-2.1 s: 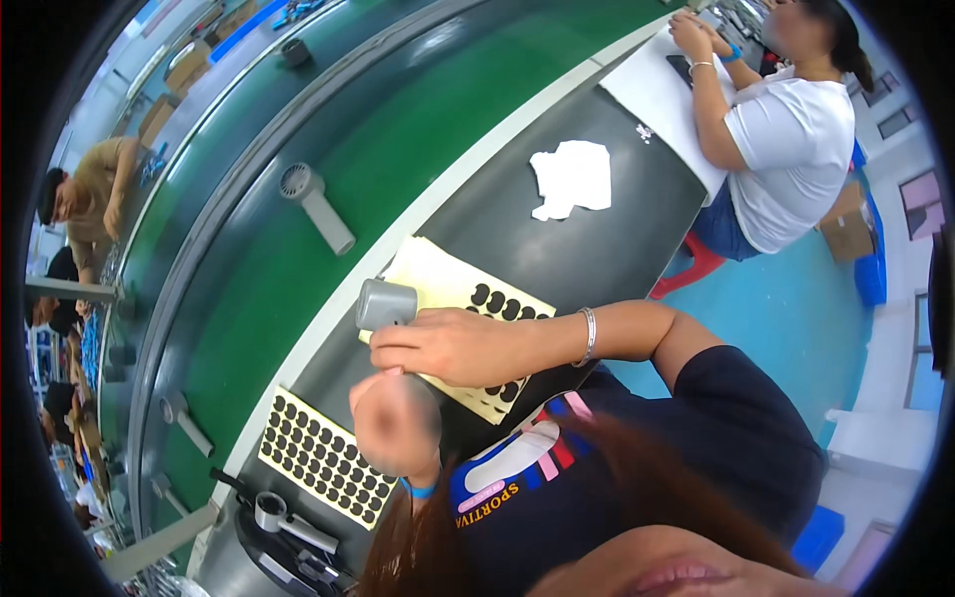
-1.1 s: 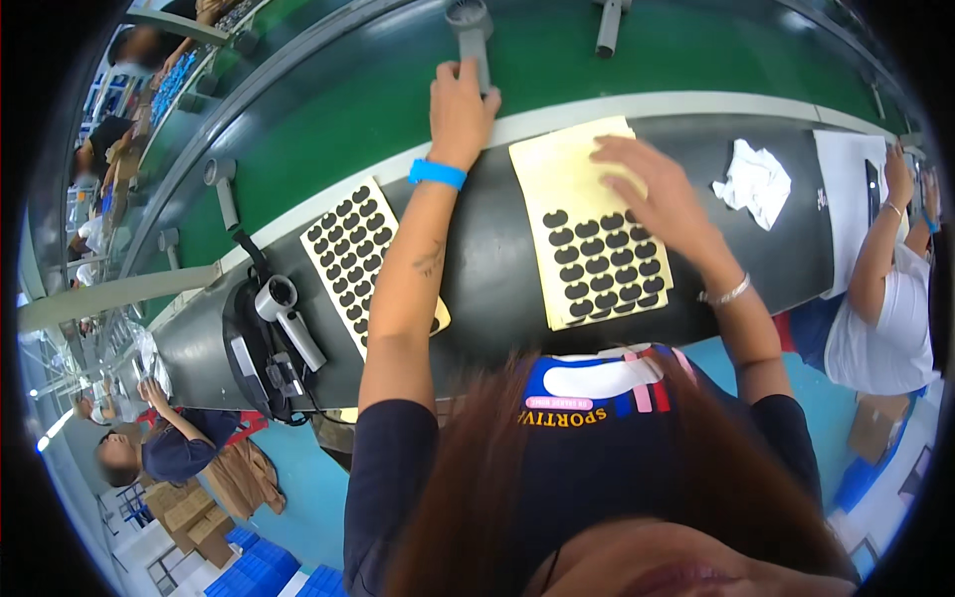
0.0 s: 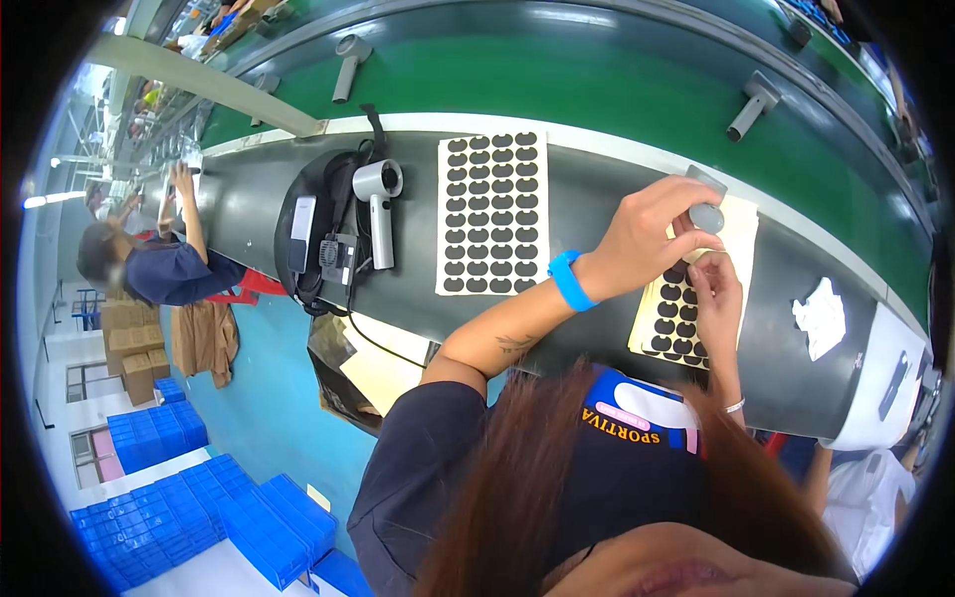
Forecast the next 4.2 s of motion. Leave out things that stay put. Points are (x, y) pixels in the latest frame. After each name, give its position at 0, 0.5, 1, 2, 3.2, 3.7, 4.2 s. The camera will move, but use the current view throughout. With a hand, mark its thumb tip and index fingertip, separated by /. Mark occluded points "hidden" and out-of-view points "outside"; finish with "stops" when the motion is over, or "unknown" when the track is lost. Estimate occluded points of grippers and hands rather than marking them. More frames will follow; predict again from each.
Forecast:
grey hair dryer housing: (703, 200) (702, 222) (725, 215) hidden (740, 228) (736, 222) (700, 172)
black oval sticker: hidden (764, 291) (725, 274) (726, 276) (727, 280) (715, 267) (687, 213)
left hand: (712, 245)/(716, 201) (705, 264)/(720, 237) (696, 264)/(716, 235) unknown
right hand: (693, 271)/(697, 268) (777, 299)/(799, 280) (739, 288)/(771, 260) (743, 284)/(772, 267) (744, 289)/(773, 266) (758, 270)/(785, 231) (705, 208)/(688, 172)

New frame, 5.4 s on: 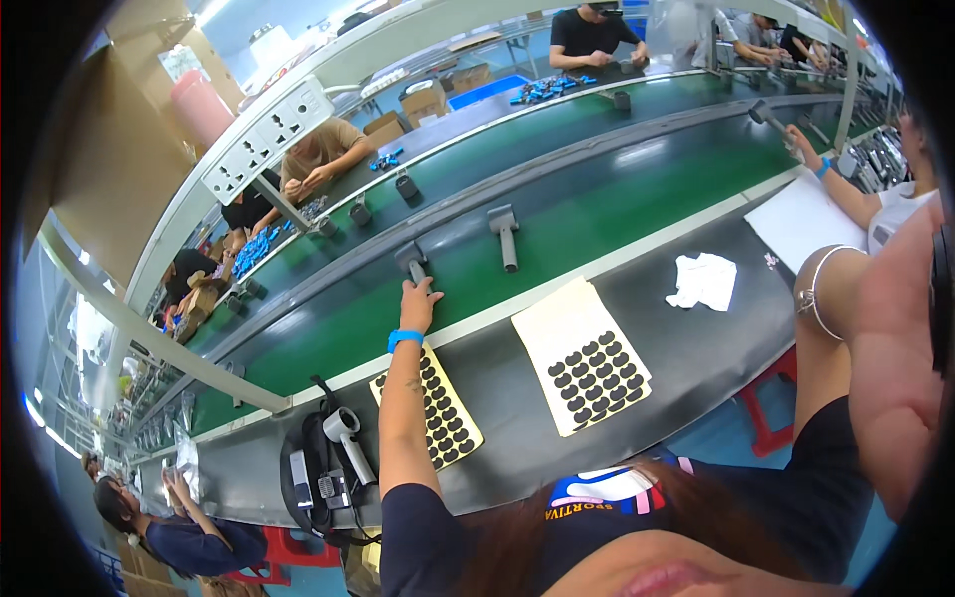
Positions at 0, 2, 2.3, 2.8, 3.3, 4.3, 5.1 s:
grey hair dryer housing: (413, 264) (369, 279) stops
black oval sticker: hidden hidden hidden hidden hidden (602, 300) (558, 312)
left hand: (443, 294)/(431, 275) (599, 371)/(591, 337) (597, 377)/(582, 339) (605, 392)/(585, 341) (599, 397)/(583, 346) (568, 378)/(546, 337) (556, 374)/(546, 344)

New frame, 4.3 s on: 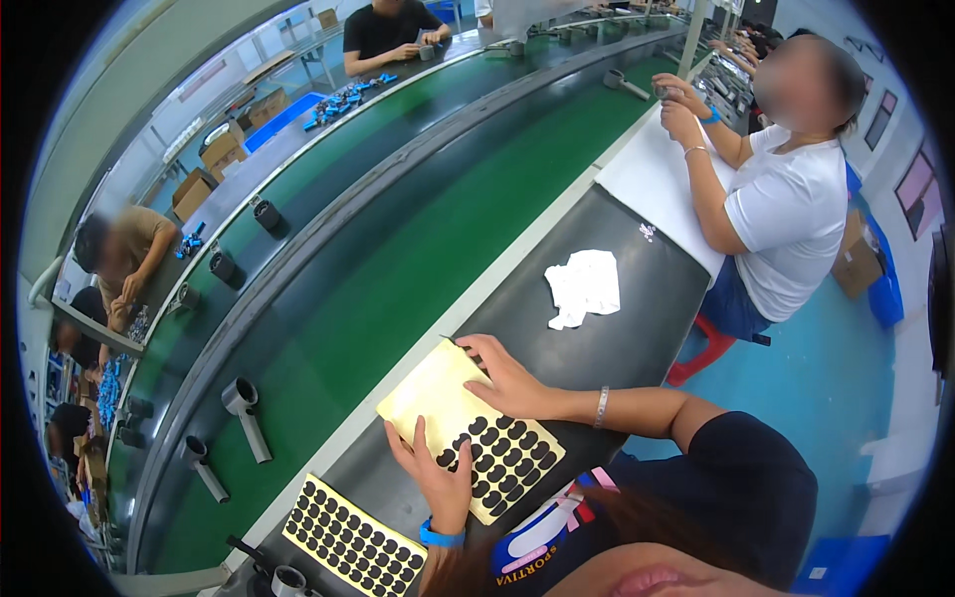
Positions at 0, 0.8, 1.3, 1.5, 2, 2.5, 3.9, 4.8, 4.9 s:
black oval sticker: (466, 348) (422, 391) (423, 467) (418, 457) (453, 321) (440, 334) (435, 342) hidden hidden
left hand: (466, 447)/(422, 419) (452, 447)/(425, 424) (437, 448)/(409, 429) (434, 447)/(409, 427) (438, 446)/(415, 425) (437, 449)/(414, 427) (437, 450)/(419, 429) (449, 431)/(424, 413) (452, 430)/(427, 413)
right hand: (469, 386)/(461, 344) (478, 464)/(439, 401) (510, 499)/(441, 467) (503, 491)/(437, 458) (472, 393)/(466, 330) (469, 396)/(454, 341) (473, 392)/(450, 347) (480, 354)/(475, 298) (482, 340)/(482, 287)

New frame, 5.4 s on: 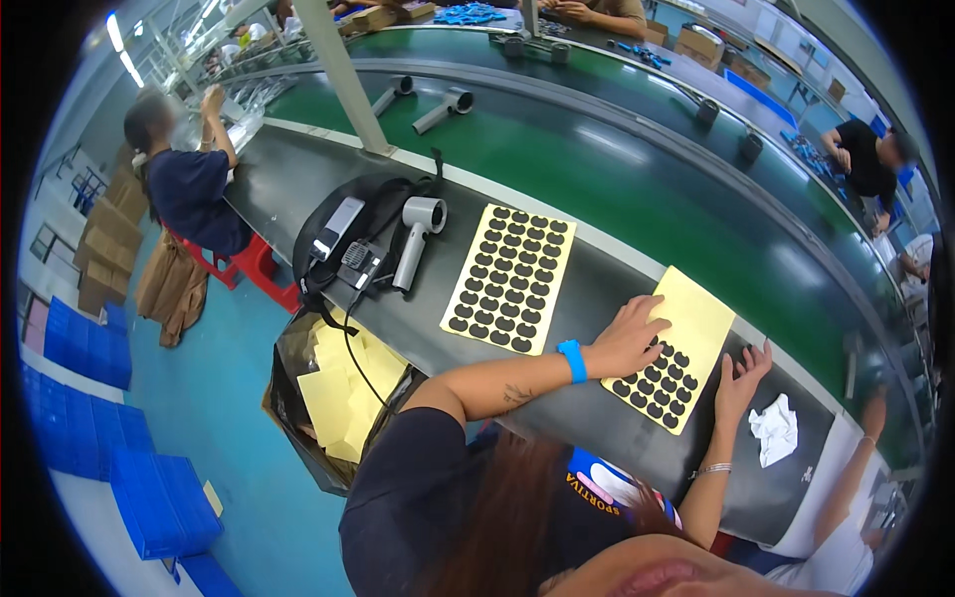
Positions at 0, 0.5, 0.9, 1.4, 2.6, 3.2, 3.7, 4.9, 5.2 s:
grey hair dryer housing: (852, 361) (852, 361) (852, 361) (852, 361) (715, 276) (727, 253) (724, 261) (734, 248) (740, 247)
black oval sticker: hidden (749, 329) (739, 328) hidden (843, 263) (811, 279) (797, 297) (753, 296) (754, 297)
left hand: (659, 349)/(668, 325) (651, 348)/(663, 325) (642, 350)/(658, 329) (641, 348)/(658, 328) (752, 297)/(760, 266) (747, 249)/(746, 220) (762, 296)/(759, 258) (743, 346)/(752, 284) unknown
right hand: (730, 357)/(766, 341) (718, 358)/(750, 340) (710, 360)/(740, 342) (801, 351)/(831, 351) (792, 308)/(843, 290) (816, 301)/(824, 300) (805, 306)/(820, 296) (769, 307)/(799, 295) (769, 307)/(798, 293)

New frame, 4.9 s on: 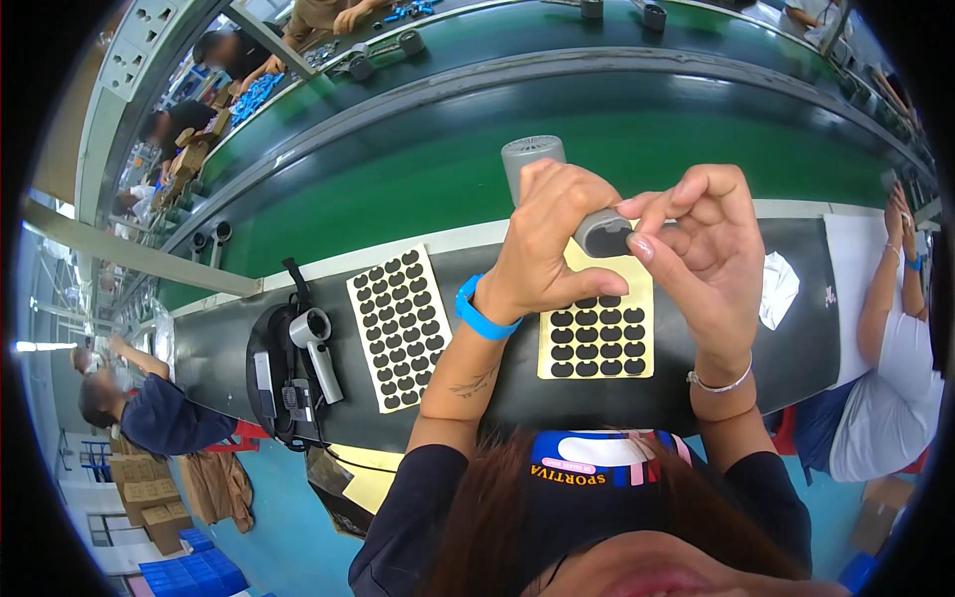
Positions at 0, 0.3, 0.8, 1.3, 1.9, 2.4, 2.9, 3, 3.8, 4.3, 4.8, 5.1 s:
grey hair dryer housing: (555, 187) (556, 186) (556, 186) (563, 184) (569, 184) (499, 211) (564, 126) (572, 97) (530, 146) stops
black oval sticker: (606, 240) (606, 243) (604, 242) (608, 245) (612, 253) (539, 230) hidden hidden hidden hidden hidden hidden
right hand: (639, 237)/(674, 191) (638, 239)/(672, 191) (634, 240)/(669, 195) (636, 243)/(669, 201) (638, 249)/(670, 206) (607, 227)/(605, 155) (587, 158)/(573, 150) (593, 137)/(585, 135) (627, 293)/(628, 280) (617, 301)/(619, 292) (696, 67)/(705, 32) (633, 266)/(631, 260)

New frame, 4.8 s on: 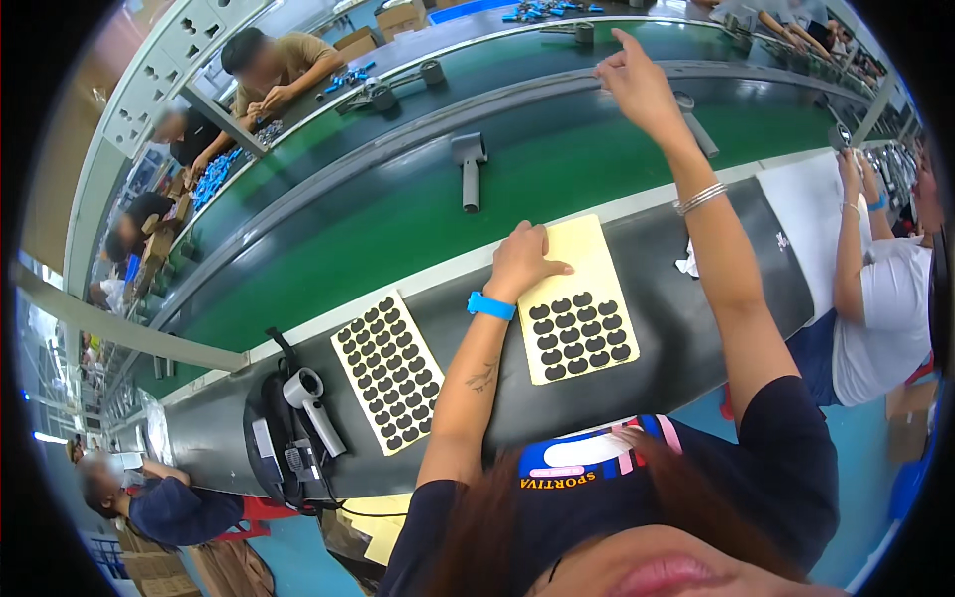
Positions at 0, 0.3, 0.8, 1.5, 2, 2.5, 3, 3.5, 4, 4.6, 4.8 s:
grey hair dryer housing: (694, 125) (694, 125) (694, 125) (694, 125) (624, 111) (556, 245) (551, 282) (553, 281) stops
left hand: (568, 274)/(539, 255) (569, 270)/(538, 251) (570, 274)/(537, 256) (570, 274)/(539, 256) (565, 262)/(544, 243) (573, 270)/(565, 233) (569, 331)/(576, 293) (583, 341)/(584, 296) (586, 342)/(584, 294) stops
right hand: (602, 75)/(604, 43) (588, 263)/(585, 258) (593, 297)/(596, 292) (652, 134)/(679, 100) (644, 141)/(677, 106) (619, 254)/(631, 216) (613, 312)/(613, 286) (608, 315)/(619, 263) stops

